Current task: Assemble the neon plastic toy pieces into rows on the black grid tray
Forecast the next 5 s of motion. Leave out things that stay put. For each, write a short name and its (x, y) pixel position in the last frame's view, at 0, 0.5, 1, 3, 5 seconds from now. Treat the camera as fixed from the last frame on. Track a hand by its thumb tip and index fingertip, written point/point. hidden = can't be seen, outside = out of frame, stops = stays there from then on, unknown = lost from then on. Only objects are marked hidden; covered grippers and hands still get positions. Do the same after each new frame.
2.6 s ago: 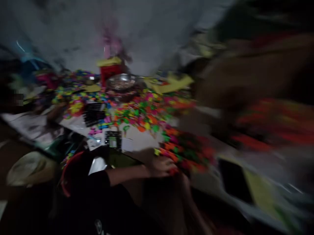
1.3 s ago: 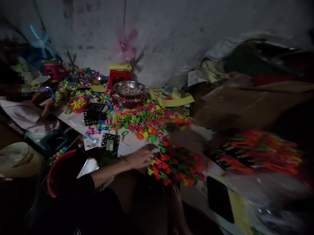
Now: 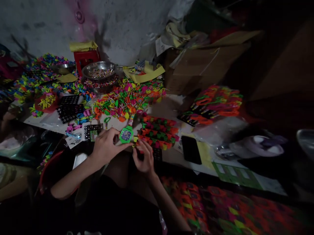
green plastic toy piece: (126, 135) (163, 172) (177, 151) hidden hidden
left hand: (132, 143)/(118, 137) (170, 191)/(154, 169) (138, 155)/(136, 152) (122, 143)/(120, 146) (123, 136)/(124, 131)
right hand: (135, 150)/(139, 142) (162, 153)/(166, 146) (166, 146)/(165, 148) (147, 172)/(146, 166) (154, 153)/(153, 152)

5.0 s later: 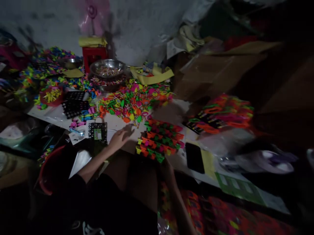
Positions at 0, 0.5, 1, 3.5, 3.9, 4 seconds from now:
green plastic toy piece: hidden hidden hidden hidden (128, 119) (147, 147)
left hand: (126, 136)/(128, 131) (105, 116)/(104, 115) (153, 172)/(150, 170) unknown

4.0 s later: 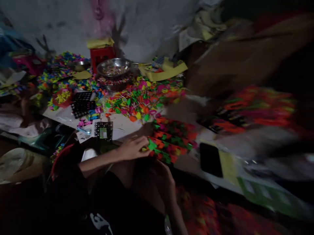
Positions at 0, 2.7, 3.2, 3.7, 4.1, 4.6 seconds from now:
orange plastic toy piece: hidden hidden hidden (118, 114) (160, 160) (188, 157)
left hand: (148, 148)/(146, 146) (133, 123)/(133, 120) (107, 115)/(106, 116) (116, 119)/(115, 114) (153, 166)/(168, 163) (154, 152)/(162, 144)

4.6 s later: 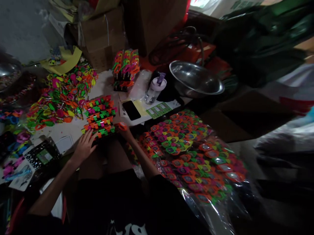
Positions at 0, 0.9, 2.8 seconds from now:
left hand: (96, 143)/(97, 133) (96, 145)/(97, 135) (93, 158)/(93, 151)
right hand: (115, 127)/(115, 127) (115, 130)/(111, 127) (106, 153)/(107, 151)

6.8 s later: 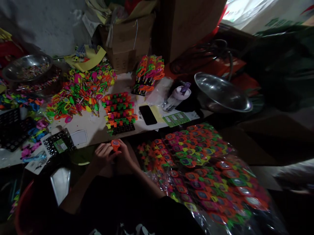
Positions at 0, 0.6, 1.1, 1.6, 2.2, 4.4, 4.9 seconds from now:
orange plastic toy piece: (115, 145) (121, 133) (119, 133) (117, 133) hidden hidden hidden
pink plastic toy piece: (68, 119) (68, 119) hidden hidden (83, 129) hidden (121, 133)
left hand: (116, 150)/(113, 149) (72, 125)/(73, 124) (67, 120)/(67, 118) (69, 123)/(70, 119) (82, 133)/(82, 133) (122, 154)/(125, 149) (115, 135)/(115, 129)
right hand: (113, 146)/(111, 144) (115, 132)/(115, 132) unknown

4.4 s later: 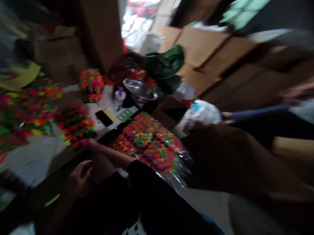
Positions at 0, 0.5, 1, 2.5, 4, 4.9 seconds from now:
left hand: (89, 170)/(90, 163) (77, 154)/(76, 147) (78, 153)/(81, 146) (62, 180)/(63, 170) (66, 158)/(62, 152) (72, 167)/(79, 158)

